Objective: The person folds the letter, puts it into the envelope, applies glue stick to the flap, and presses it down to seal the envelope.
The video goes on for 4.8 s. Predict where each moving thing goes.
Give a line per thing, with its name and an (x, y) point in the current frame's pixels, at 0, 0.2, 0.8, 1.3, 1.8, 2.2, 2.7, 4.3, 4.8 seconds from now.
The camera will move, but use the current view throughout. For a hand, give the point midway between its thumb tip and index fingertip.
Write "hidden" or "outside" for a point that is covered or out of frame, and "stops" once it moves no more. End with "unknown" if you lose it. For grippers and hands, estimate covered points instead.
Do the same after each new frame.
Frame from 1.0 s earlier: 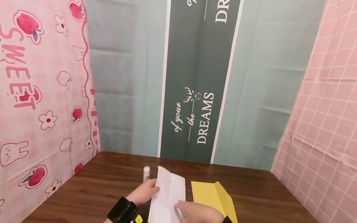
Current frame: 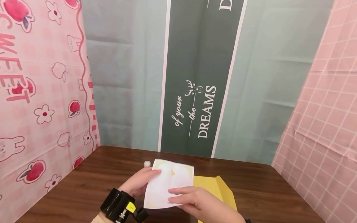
white letter paper: (170, 185) (168, 188) (176, 188) (180, 189) (181, 192) (182, 192) (181, 192) (180, 175) (180, 175)
left hand: (166, 174) (165, 174) (179, 175) (180, 167) (177, 168) (177, 168) (177, 168) (166, 157) (166, 157)
right hand: (177, 207) (177, 212) (189, 188) (191, 182) (192, 177) (192, 177) (192, 178) (206, 166) (206, 166)

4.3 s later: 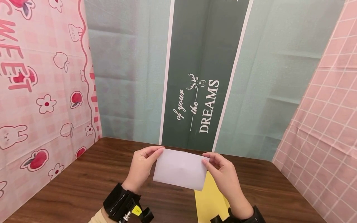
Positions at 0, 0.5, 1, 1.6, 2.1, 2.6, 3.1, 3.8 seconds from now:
white letter paper: (181, 169) (181, 169) (180, 169) (178, 176) (174, 191) (172, 196) stops
left hand: (167, 151) (167, 151) (166, 151) (166, 158) (157, 196) (155, 208) (165, 202) (175, 196)
right hand: (207, 161) (206, 161) (206, 161) (204, 170) (198, 200) (188, 214) (186, 207) (181, 203)

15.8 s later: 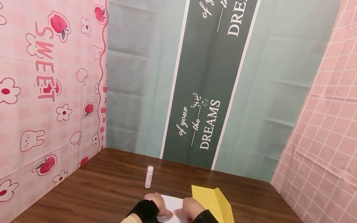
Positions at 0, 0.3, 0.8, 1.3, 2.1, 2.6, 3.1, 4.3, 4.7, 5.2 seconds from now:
white letter paper: (173, 209) (173, 209) (174, 208) (175, 208) (174, 207) (174, 204) (174, 201) (177, 197) (177, 192) (176, 191)
right hand: (183, 217) (183, 217) (186, 214) (188, 213) (185, 209) unknown

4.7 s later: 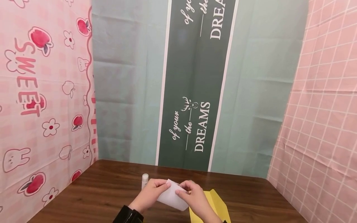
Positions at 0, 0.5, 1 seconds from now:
left hand: (175, 188) (173, 181) (172, 180)

